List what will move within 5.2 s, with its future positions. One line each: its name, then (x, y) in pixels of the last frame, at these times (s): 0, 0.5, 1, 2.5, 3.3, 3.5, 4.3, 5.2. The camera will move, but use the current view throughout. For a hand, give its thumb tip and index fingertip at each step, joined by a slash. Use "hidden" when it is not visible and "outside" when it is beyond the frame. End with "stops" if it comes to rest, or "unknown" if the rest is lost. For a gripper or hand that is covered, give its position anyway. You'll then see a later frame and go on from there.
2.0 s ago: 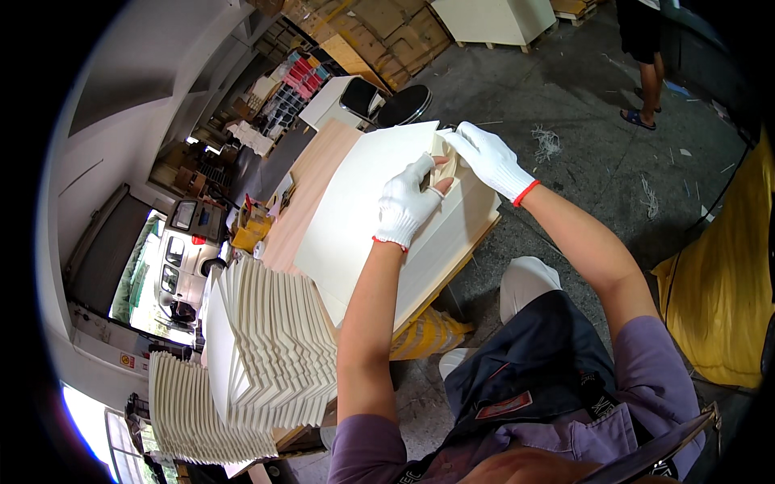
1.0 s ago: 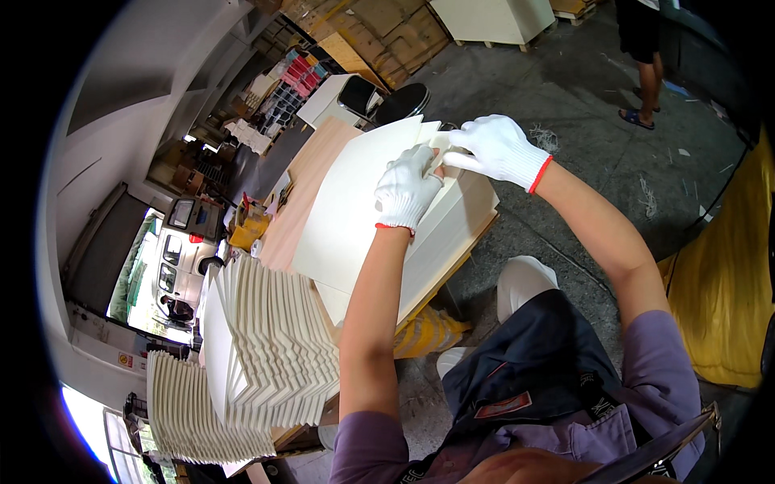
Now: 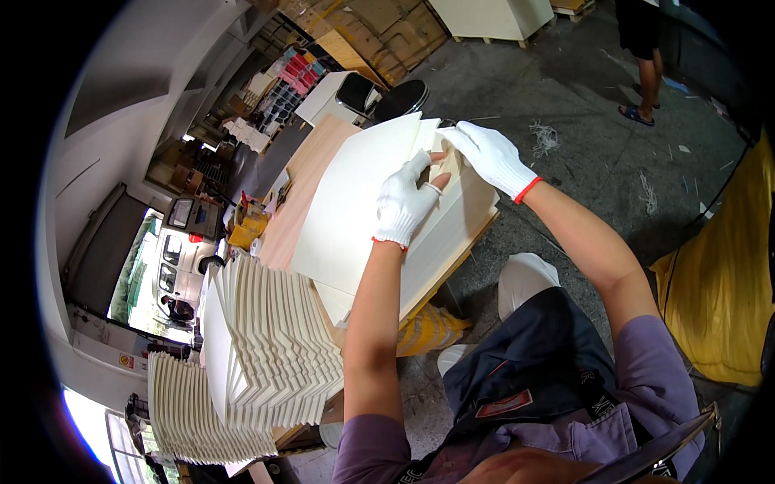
fanned bunch of white sheets: (354, 204) (353, 204) (352, 204) (412, 260) (181, 343) (208, 344) stops
left hand: (444, 177)/(439, 157) (439, 173)/(440, 156) (440, 174)/(439, 156) (385, 327)/(395, 313) (191, 375)/(188, 373) (209, 370)/(209, 367) (336, 366)/(291, 350) (348, 326)/(324, 300)
right hand: (451, 133)/(454, 137) (450, 136)/(456, 138) (448, 135)/(459, 142) (526, 215)/(515, 218) (464, 304)/(444, 307) (471, 296)/(452, 299) (496, 184)/(490, 191) (479, 166)/(487, 152)

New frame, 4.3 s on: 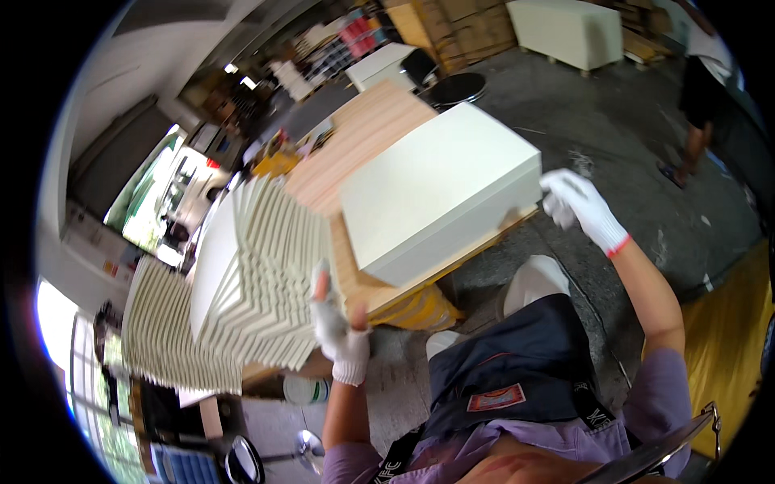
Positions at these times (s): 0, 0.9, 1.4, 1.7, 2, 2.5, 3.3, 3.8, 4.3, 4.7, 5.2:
squared batch of white sheets: (434, 179) (436, 177) (433, 178) (444, 175) (435, 172) (418, 176) stops
left hand: (355, 303)/(314, 275) (374, 270)/(358, 237) (422, 123)/(408, 120) (435, 126)/(423, 128) (485, 151)/(481, 143) (492, 153)/(496, 142) (499, 154)/(495, 131) (498, 156)/(498, 137) (502, 161)/(500, 146) (504, 161)/(504, 140) (497, 149)/(503, 136)
right hand: (554, 181)/(545, 187) (541, 163)/(550, 154) (529, 165)/(539, 156) (538, 168)/(549, 161) (521, 154)/(543, 157) (510, 114)/(521, 136) (517, 119)/(521, 136) stops

